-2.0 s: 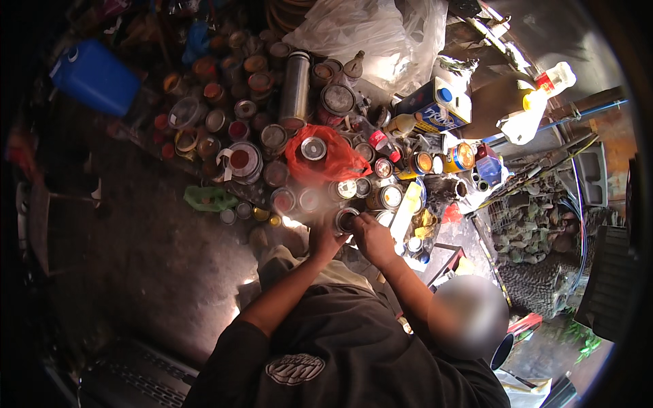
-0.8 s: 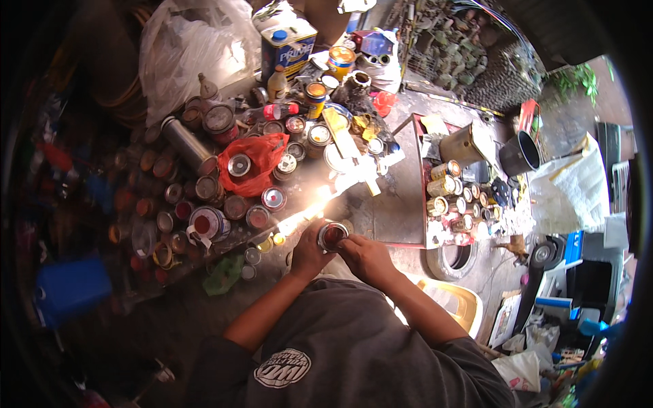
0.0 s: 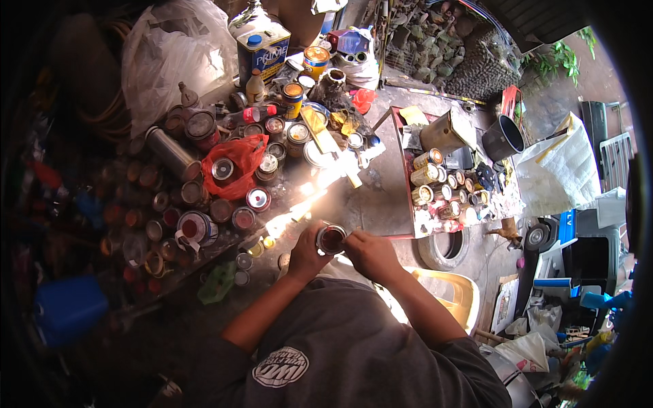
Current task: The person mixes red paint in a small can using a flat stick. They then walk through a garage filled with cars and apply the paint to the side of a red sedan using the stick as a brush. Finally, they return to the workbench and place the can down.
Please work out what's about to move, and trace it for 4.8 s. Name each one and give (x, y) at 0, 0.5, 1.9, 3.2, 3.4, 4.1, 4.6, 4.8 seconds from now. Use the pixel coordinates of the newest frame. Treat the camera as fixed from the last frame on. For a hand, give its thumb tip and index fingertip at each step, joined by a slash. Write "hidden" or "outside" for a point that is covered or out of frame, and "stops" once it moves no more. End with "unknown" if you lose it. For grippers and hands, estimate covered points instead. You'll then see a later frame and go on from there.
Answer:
flat metal mixing stick: (343, 241) (340, 241) hidden (329, 239) (334, 239) (329, 239) (341, 225) (349, 226)
left hand: (334, 252)/(321, 222) (330, 252)/(318, 224) (327, 249)/(313, 219) (321, 258)/(319, 224) (320, 260)/(318, 226) (321, 252)/(314, 222) (323, 246)/(314, 216) (324, 242)/(316, 215)
right hand: (349, 251)/(346, 244) (344, 253)/(342, 245) (331, 247)/(329, 240) (337, 250)/(335, 242) (342, 249)/(340, 241) (337, 252)/(333, 247) (344, 235)/(347, 231) (351, 228)/(352, 232)

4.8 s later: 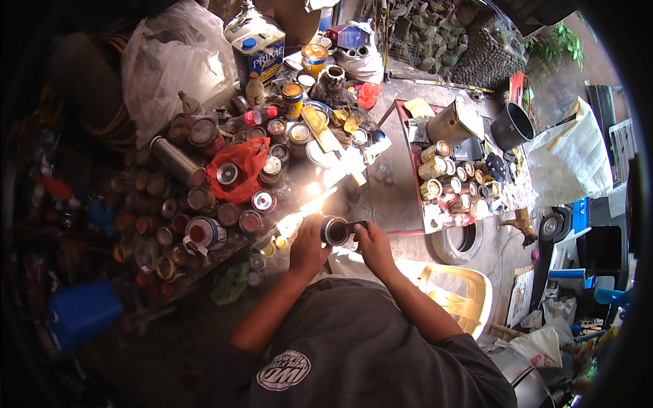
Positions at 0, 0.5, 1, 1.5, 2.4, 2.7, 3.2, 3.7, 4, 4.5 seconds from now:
small yellow and blue can of red paint: (335, 231) (341, 230) (402, 207) (425, 155) (430, 157) (436, 167) (448, 177) (469, 186) (479, 198) (483, 207)
flat metal mixing stick: (354, 225) (378, 228) (436, 203) (451, 142) (451, 151) (462, 160) (477, 176) (496, 193) (506, 206) (509, 217)
left hand: (331, 242)/(321, 215) (339, 245)/(330, 219) (398, 224)/(395, 195) (428, 169)/(426, 145) (433, 173)/(429, 147) (436, 181)/(436, 158) (447, 191)/(448, 170) (465, 199)/(469, 179) (472, 208)/(477, 188) (473, 216)/(482, 194)
right hand: (356, 227)/(358, 232) (409, 224)/(405, 230) (465, 201)/(459, 209) (471, 131)/(464, 137) (473, 141)/(470, 145) (485, 151)/(480, 156) (500, 172)/(494, 175) (520, 194)/(515, 195) (531, 211)/(525, 212) (535, 223)/(530, 224)

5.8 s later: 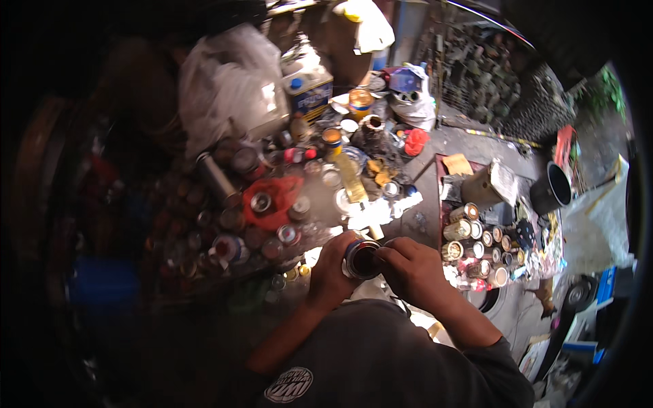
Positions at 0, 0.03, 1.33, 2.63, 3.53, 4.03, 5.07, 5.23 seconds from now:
small yellow and blue can of red paint: (361, 259) (351, 263) (262, 316) outside outside outside hidden hidden
flat metal mixing stick: (375, 255) (364, 258) (251, 318) outside outside outside hidden hidden
left hand: (371, 270)/(352, 233) (363, 274)/(342, 239) (280, 317)/(242, 309) outside outside outside unknown
right hand: (381, 266)/(378, 255) (370, 276)/(365, 264) (263, 324)/(257, 321) outside outside outside unknown

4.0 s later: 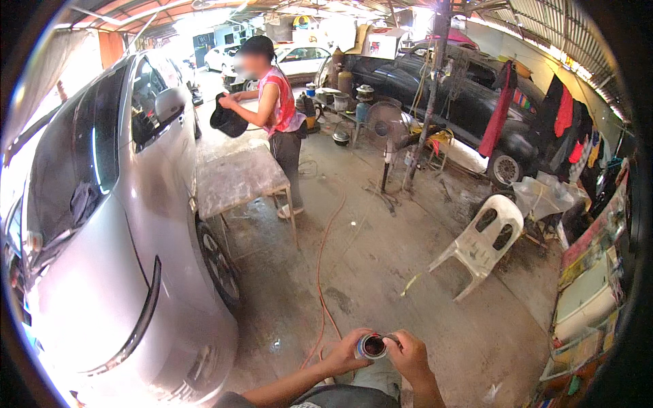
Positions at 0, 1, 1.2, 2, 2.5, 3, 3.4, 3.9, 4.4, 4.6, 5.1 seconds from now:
small yellow and blue can of red paint: (370, 347) (331, 161) (320, 147) (310, 106) (302, 92) (278, 85) (264, 84) (245, 83) (232, 81) (228, 79) (216, 78)
flat metal mixing stick: (386, 339) (332, 156) (319, 143) (307, 104) (303, 91) (279, 84) (264, 83) (245, 82) (233, 80) (229, 78) (216, 78)
left hand: (372, 360)/(373, 334) (339, 165)/(328, 158) (328, 150)/(318, 146) (317, 108)/(309, 105) (305, 93)/(297, 91) (282, 85)/(276, 84) (268, 84)/(263, 84) (248, 83)/(244, 82) (235, 81)/(231, 81) (231, 79)/(227, 78) (218, 79)/(215, 78)
right hand: (385, 342)/(389, 339) (358, 95)/(358, 108) (344, 68)/(343, 81) (316, 59)/(315, 65) unknown

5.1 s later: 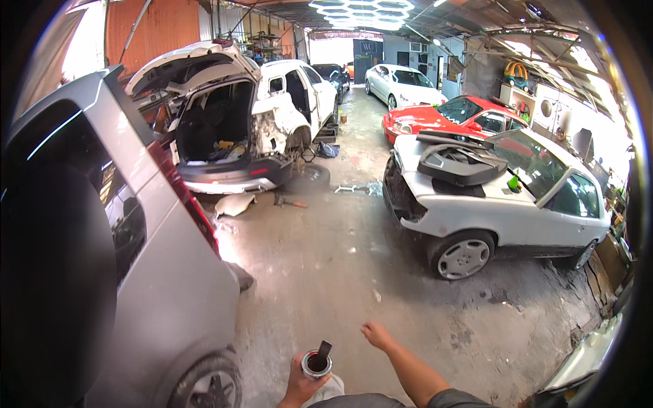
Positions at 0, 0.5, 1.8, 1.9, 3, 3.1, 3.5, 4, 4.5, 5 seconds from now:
small yellow and blue can of red paint: (316, 365) (330, 225) (346, 122) (345, 119) (359, 99) (361, 98) (363, 97) (361, 91) (362, 88) (360, 86)
flat metal mixing stick: (322, 353) (335, 219) (347, 120) (346, 118) (360, 98) (363, 97) (365, 96) (363, 90) (363, 85) (361, 83)
left hand: (327, 379)/(308, 359) (337, 235)/(330, 222) (347, 124)/(344, 122) (348, 121)/(346, 119) (359, 99)/(359, 98) (361, 98)/(360, 97) (363, 97)/(361, 96) (362, 92)/(361, 90) (363, 89)/(361, 87) (362, 87)/(360, 84)
right hand: (356, 334)/(359, 335) (410, 339)/(415, 347) (380, 170)/(383, 172) (378, 160)/(381, 162) (359, 100)/(361, 98) (361, 100)/(363, 97) (362, 97)/(363, 97) (363, 91)/(364, 90) (363, 85)/(363, 85) (361, 83)/(361, 82)

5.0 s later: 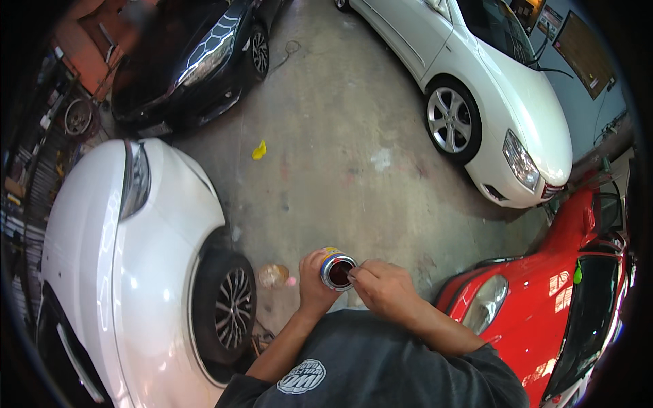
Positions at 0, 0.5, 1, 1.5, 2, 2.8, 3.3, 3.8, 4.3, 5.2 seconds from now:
small yellow and blue can of red paint: (337, 269) (341, 94) (339, 35) outside outside outside outside outside outside outside
flat metal mixing stick: (350, 273) (351, 78) (343, 19) outside outside outside outside outside outside outside
left hand: (348, 277)/(327, 252) (348, 105)/(336, 86) (345, 39)/(336, 31) (338, 3)/outside outside outside outside outside outside outside
right hand: (352, 286)/(351, 277) (352, 83)/(350, 76) (345, 20)/(343, 20) outside outside outside outside outside outside outside

